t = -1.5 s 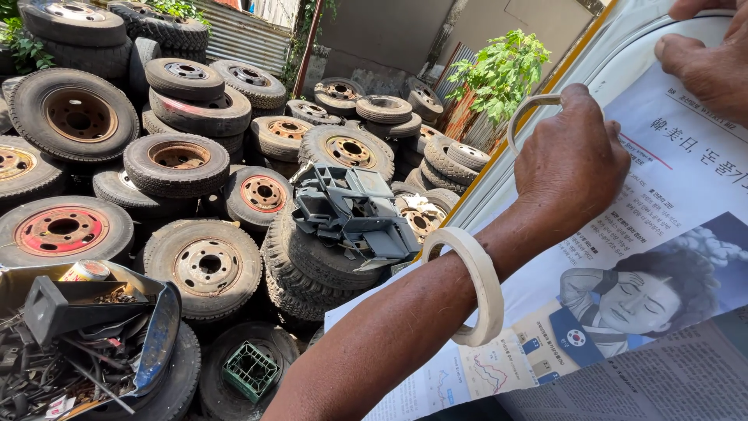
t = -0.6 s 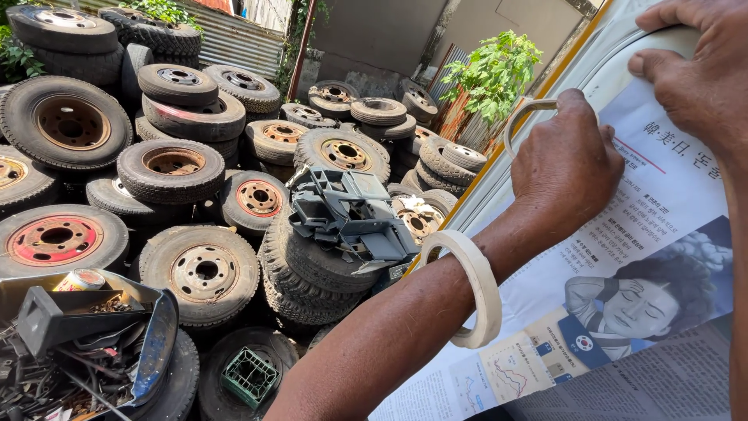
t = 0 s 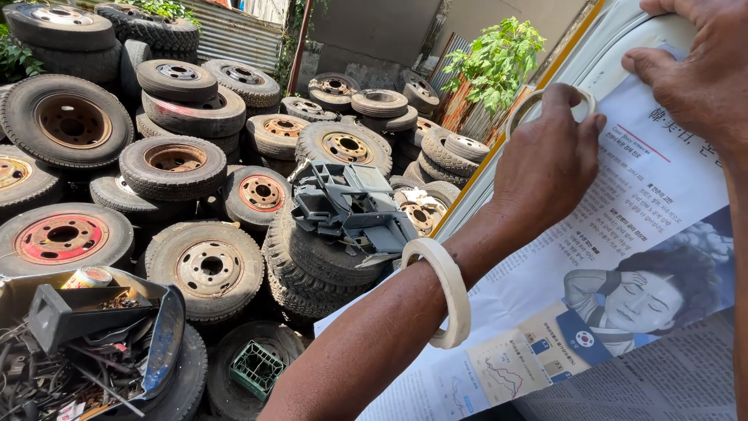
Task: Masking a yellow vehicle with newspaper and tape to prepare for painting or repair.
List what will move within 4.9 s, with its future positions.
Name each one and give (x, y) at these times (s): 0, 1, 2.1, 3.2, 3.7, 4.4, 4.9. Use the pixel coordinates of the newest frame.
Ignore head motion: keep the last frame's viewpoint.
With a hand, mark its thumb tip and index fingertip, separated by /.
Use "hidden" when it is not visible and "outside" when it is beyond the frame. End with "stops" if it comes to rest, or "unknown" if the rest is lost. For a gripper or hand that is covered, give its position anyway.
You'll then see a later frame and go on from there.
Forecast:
Korean newspaper sheet with portrait illustration: (590, 260) (544, 279) (524, 294) (498, 327) (508, 339) (575, 333) (565, 330)
thin roll of masking tape: (549, 117) hidden hidden (433, 222) (432, 235) (410, 263) (412, 268)
left hand: (596, 122)/(569, 109) (484, 209)/(495, 179) (483, 221)/(512, 184) (491, 242)/(512, 203) (487, 250)/(510, 212) (448, 278)/(485, 237) (454, 279)/(481, 241)
right hand: (624, 50)/(642, 8) (599, 121)/(590, 114) (532, 233)/(520, 216) (506, 325)/(511, 277) outside/(481, 399) outside/(546, 363) (533, 414)/(545, 359)

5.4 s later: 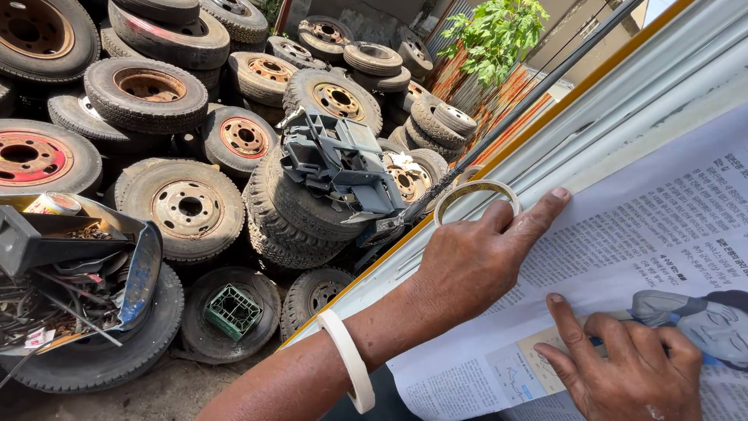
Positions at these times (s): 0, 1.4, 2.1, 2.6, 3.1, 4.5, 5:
Korean newspaper sheet with portrait illustration: (602, 275) (615, 284) (569, 310) (560, 290) (555, 304) (545, 298) (545, 301)
thin roll of masking tape: (477, 208) (478, 213) (438, 251) (378, 291) hidden (396, 272) (401, 272)
left hand: (517, 236)/(560, 188) (520, 242)/(554, 182) (445, 279)/(465, 245) (407, 314)/(419, 282) (404, 293)/(418, 256) (422, 292)/(441, 261) (428, 291)/(441, 261)
right hand: (547, 351)/(564, 305) (639, 181)/(745, 77) (556, 252)/(572, 193) (562, 240)/(578, 184) (491, 280)/(492, 250) (440, 317)/(445, 282) (442, 317)/(448, 283)

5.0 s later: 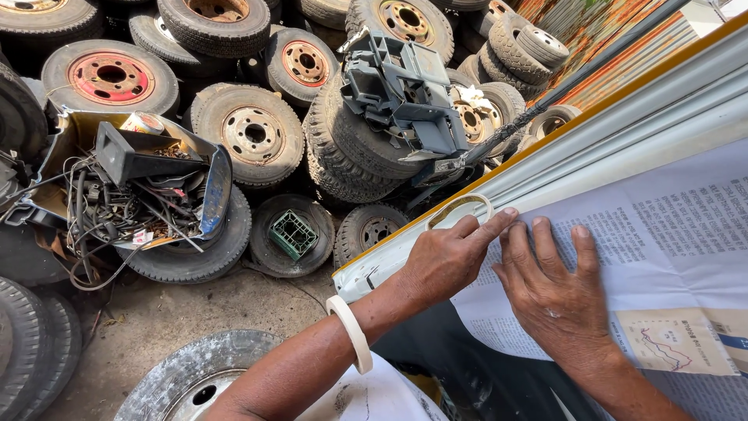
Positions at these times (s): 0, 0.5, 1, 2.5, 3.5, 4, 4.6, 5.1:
Korean newspaper sheet with portrait illustration: (640, 271) (646, 268) (656, 267) (576, 278) (573, 291) (568, 291) stops
left hand: (489, 241)/(510, 209) (491, 240)/(514, 207) (488, 241)/(514, 202) (422, 244)/(414, 251) (423, 246)/(419, 253) (427, 247)/(421, 257) (433, 245)/(424, 255) (435, 243)/(428, 236)
right hand: (500, 271)/(514, 235) (513, 263)/(525, 231) (587, 243)/(644, 171) (520, 261)/(536, 214) (444, 301)/(454, 255) stops

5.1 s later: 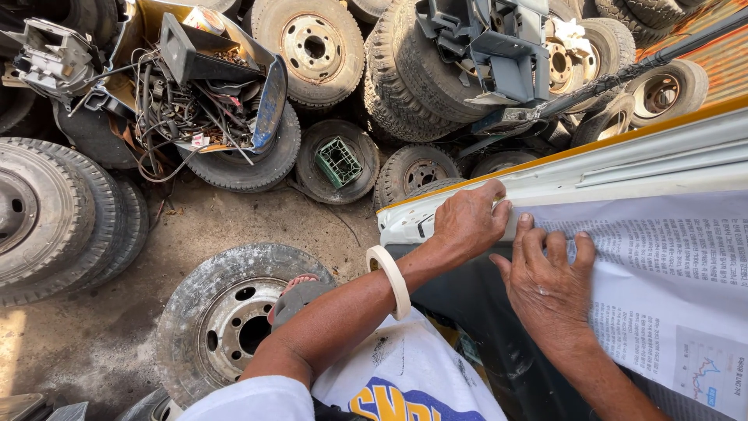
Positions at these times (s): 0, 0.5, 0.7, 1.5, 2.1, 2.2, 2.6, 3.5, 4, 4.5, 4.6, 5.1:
Korean newspaper sheet with portrait illustration: (669, 298) (670, 300) (672, 300) (681, 302) (682, 309) (684, 308) (668, 304) (664, 278) stops
left hand: (509, 206)/(501, 195) (510, 207)/(510, 190) (512, 209)/(511, 189) (507, 208)/(499, 197) (511, 212)/(499, 203) (511, 208)/(499, 203) (503, 208)/(496, 189) (492, 206)/(486, 208) (496, 205)/(485, 208) (492, 206)/(485, 209) (492, 210)/(488, 210) (489, 212)/(485, 215)
right hand: (499, 265)/(528, 222) (500, 267)/(530, 223) (499, 267)/(530, 225) (521, 250)/(540, 206) (508, 264)/(539, 213) (529, 264)/(569, 206) (594, 241)/(624, 196) (509, 215)/(505, 191) (509, 216)/(503, 188) (502, 205)/(498, 188) (501, 205)/(499, 191) (494, 217)/(503, 208)

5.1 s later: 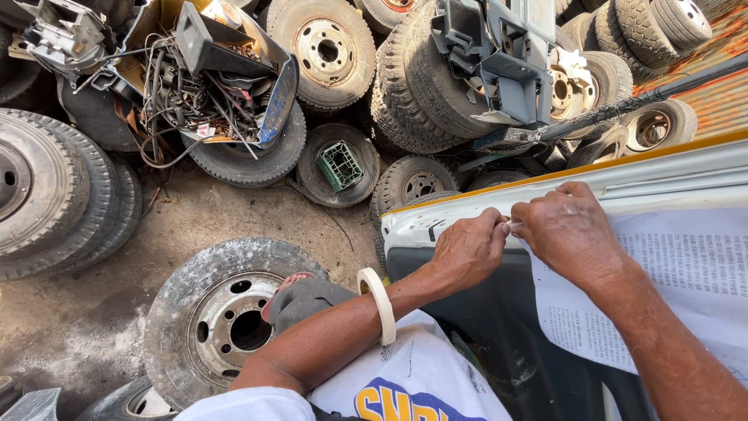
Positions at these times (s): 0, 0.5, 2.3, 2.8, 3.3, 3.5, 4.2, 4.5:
Korean newspaper sheet with portrait illustration: (672, 298) (698, 307) outside outside outside outside outside outside
thin roll of masking tape: hidden hidden hidden hidden (450, 198) (500, 212) (516, 231) (510, 233)
right hand: (512, 232)/(520, 224) (514, 223)/(515, 228) outside unknown

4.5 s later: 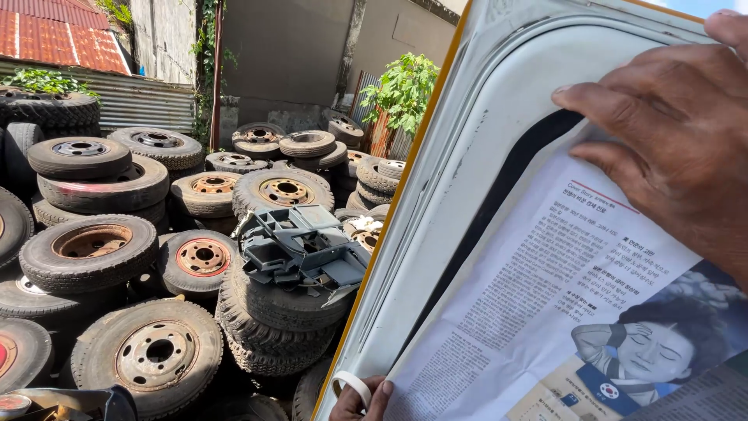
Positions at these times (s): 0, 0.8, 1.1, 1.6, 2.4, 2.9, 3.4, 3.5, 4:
Korean newspaper sheet with portrait illustration: (561, 310) (549, 300) (550, 295) (548, 293) (543, 304) (548, 302) (537, 291) stops
thin roll of masking tape: (351, 392) (342, 388) (344, 388) (342, 383) (347, 210) (438, 145) (440, 141) (441, 139) (443, 133)
left hand: (385, 381)/(382, 382) (375, 374)/(370, 379) (375, 378)/(372, 381) (365, 365)/(365, 368) (401, 220)/(395, 196) (517, 138)/(499, 134) (511, 129)/(496, 133) (511, 127)/(495, 135) (518, 123)/(496, 142)
right hand: (586, 155)/(569, 105) (563, 128)/(582, 123) (561, 120)/(575, 120) (550, 116)/(562, 113) (558, 108)/(565, 103) (557, 100)/(570, 99) (552, 107)/(568, 105) (551, 106)/(568, 104) (570, 104)/(595, 111)

